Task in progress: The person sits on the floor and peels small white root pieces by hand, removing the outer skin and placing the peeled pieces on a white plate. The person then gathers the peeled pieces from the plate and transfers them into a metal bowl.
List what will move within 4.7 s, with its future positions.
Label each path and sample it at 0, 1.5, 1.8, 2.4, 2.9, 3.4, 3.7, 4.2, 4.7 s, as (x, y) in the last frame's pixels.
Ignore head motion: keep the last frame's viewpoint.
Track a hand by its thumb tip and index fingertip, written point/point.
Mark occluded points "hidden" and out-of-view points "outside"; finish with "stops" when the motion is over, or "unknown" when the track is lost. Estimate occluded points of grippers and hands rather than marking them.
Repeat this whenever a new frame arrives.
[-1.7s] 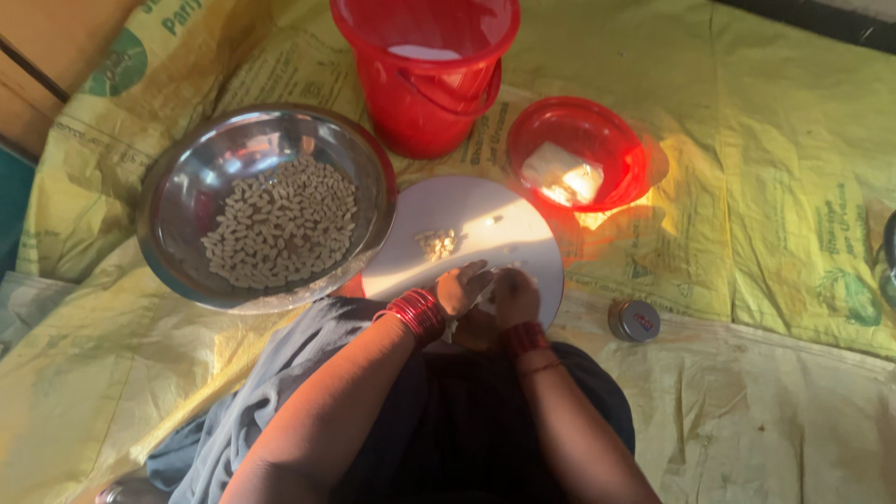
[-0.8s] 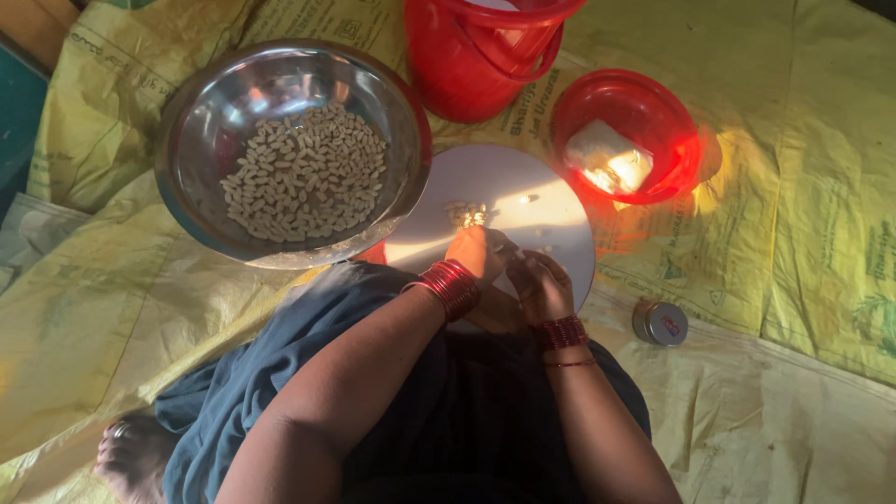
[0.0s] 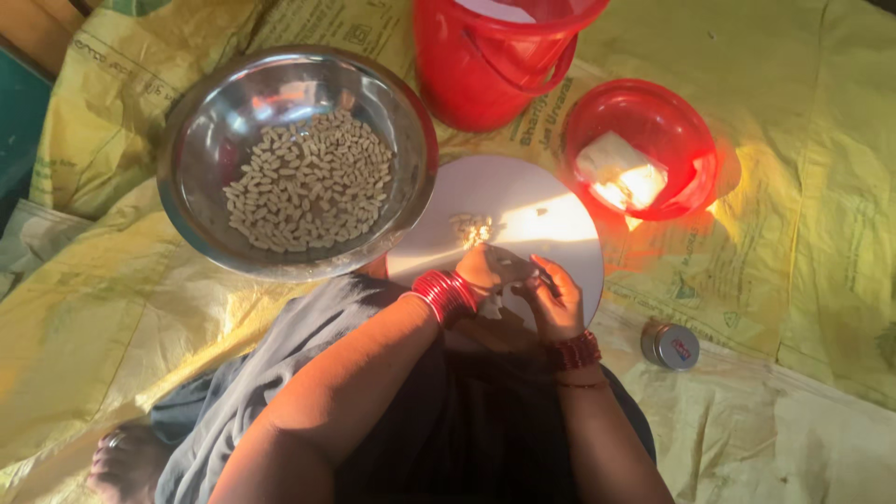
strip of pale dough: (491, 302) (468, 307) (469, 306) (470, 303) (475, 305) (480, 306) (483, 327) hidden hidden
small white dough pellet: hidden hidden hidden hidden hidden hidden hidden (561, 271) (534, 255)
left hand: (530, 268)/(529, 268) (502, 263)/(491, 270) (501, 274)/(495, 278) (512, 265)/(489, 284) (505, 288)/(489, 284) (527, 267)/(507, 273) (536, 285)/(516, 274) (522, 297)/(526, 302) (518, 247)/(527, 242)
right hand: (531, 278)/(531, 259) (629, 285)/(606, 297) (596, 285)/(601, 277) (570, 278)/(573, 267) (507, 305)/(508, 284) (522, 291)/(503, 285) (516, 322)/(512, 301) (559, 272)/(561, 267) (532, 265)/(536, 256)

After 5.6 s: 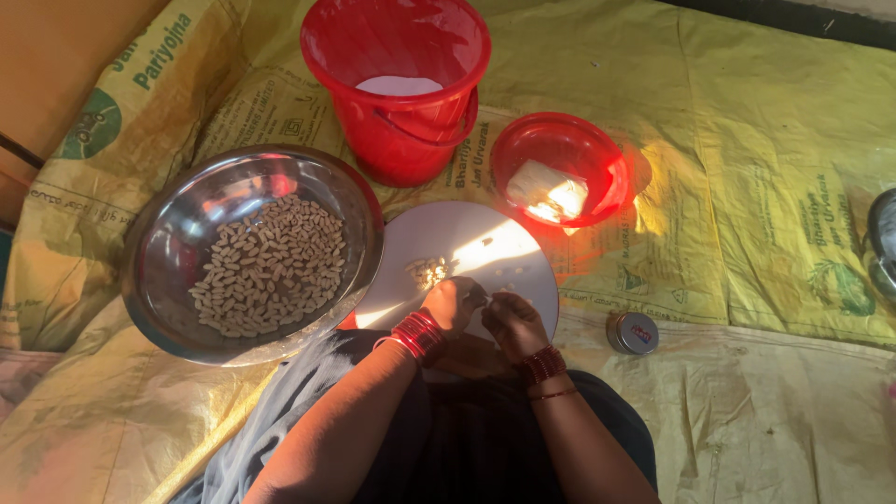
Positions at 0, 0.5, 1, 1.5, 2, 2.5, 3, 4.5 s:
strip of pale dough: hidden (471, 326) (456, 327) (448, 338) (449, 336) (438, 337) (447, 330) (445, 347)
left hand: (478, 299)/(482, 297) (490, 306)/(496, 292) (488, 303)/(490, 295) (480, 305)/(477, 311) (480, 304)/(477, 304) (453, 289)/(454, 299) (453, 269)/(466, 305) (479, 304)/(482, 308)
right hand: (496, 306)/(495, 298) (501, 306)/(497, 300) (497, 307)/(499, 296) (485, 313)/(504, 276) (492, 313)/(508, 287) (546, 299)/(551, 296) (519, 299)/(515, 289) (508, 298)/(505, 300)

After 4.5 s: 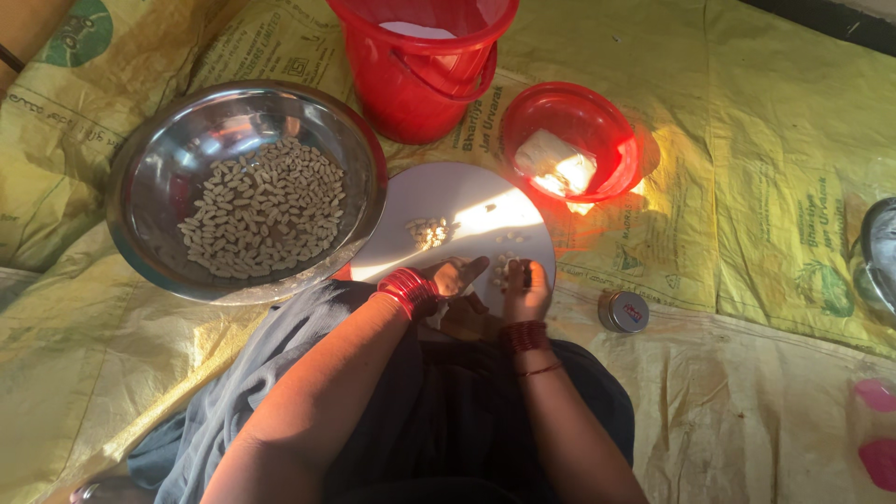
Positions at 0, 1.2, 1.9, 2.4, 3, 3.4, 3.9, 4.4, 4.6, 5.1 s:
left hand: (485, 264)/(486, 269) (491, 269)/(494, 259) (494, 274)/(497, 267) (494, 266)/(492, 272) (487, 279)/(484, 279) (485, 280)/(479, 283) (476, 284)/(477, 281) (463, 266)/(458, 269) (455, 272)/(461, 265) (467, 279)/(464, 275)
right hand: (514, 262)/(511, 263) (509, 272)/(507, 262) (502, 272)/(509, 254) (503, 270)/(506, 260) (490, 286)/(518, 237) (486, 289)/(521, 239) (492, 284)/(515, 253) (553, 264)/(554, 261) (529, 277)/(526, 271) (533, 277)/(532, 264)

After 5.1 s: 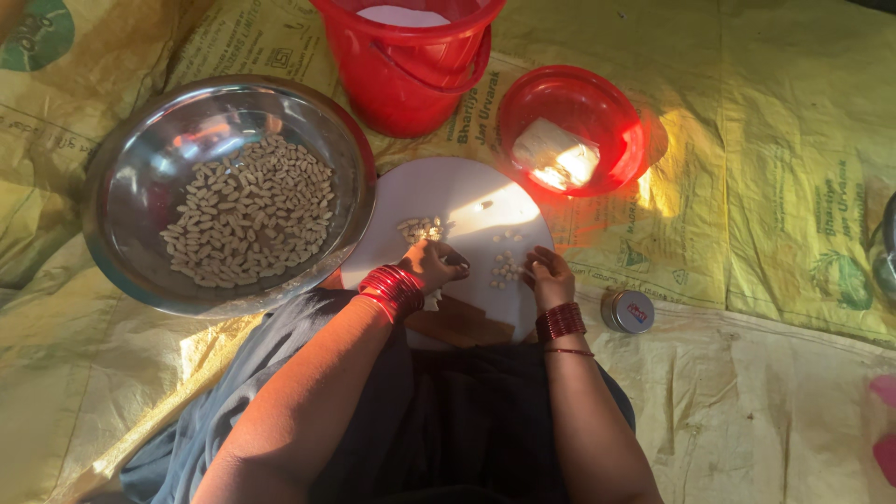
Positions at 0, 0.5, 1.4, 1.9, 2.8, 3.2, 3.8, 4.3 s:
left hand: (466, 271)/(464, 267) (474, 268)/(472, 281) (480, 243)/(471, 249) (471, 255)/(474, 254) (474, 267)/(485, 257) (478, 263)/(487, 251) (469, 279)/(478, 264) (483, 267)/(479, 269)
right hand: (538, 264)/(537, 251) (475, 284)/(472, 266) (465, 283)/(467, 280) (504, 264)/(502, 252) (496, 269)/(495, 258) (498, 270)/(501, 258) (487, 275)/(495, 255) (488, 275)/(487, 254)

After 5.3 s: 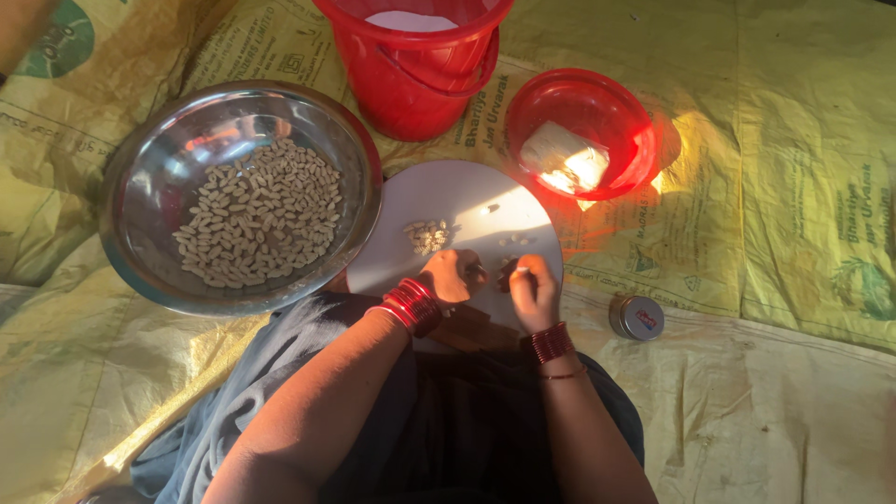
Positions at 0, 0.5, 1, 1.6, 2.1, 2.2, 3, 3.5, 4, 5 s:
left hand: (482, 271)/(480, 270) (461, 261)/(463, 271) (464, 243)/(477, 269) (469, 239)/(469, 240) (488, 258)/(479, 272) (490, 272)/(488, 268) (487, 268)/(490, 257) (485, 268)/(491, 256) (495, 276)/(500, 268) (489, 273)/(486, 281)
right hand: (519, 266)/(518, 263) (546, 270)/(545, 261) (513, 270)/(509, 260) (473, 285)/(467, 277) (487, 277)/(489, 274) (507, 268)/(511, 260) (503, 272)/(499, 264) (504, 278)/(505, 265) (505, 277)/(512, 269) (495, 275)/(501, 262)

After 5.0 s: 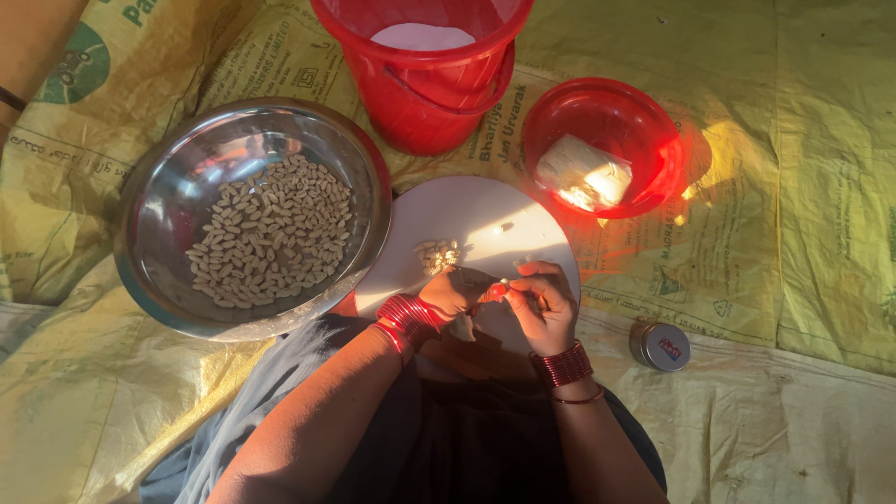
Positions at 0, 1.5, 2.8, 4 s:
strip of pale dough: (461, 325) (449, 321) (455, 311) (476, 300)
left hand: (503, 289)/(501, 294) (482, 294)/(485, 284) (464, 246)/(478, 263) (493, 294)/(487, 284)
right hand: (509, 291)/(515, 279) (568, 278)/(567, 266) (553, 271)/(557, 265) (501, 284)/(502, 286)

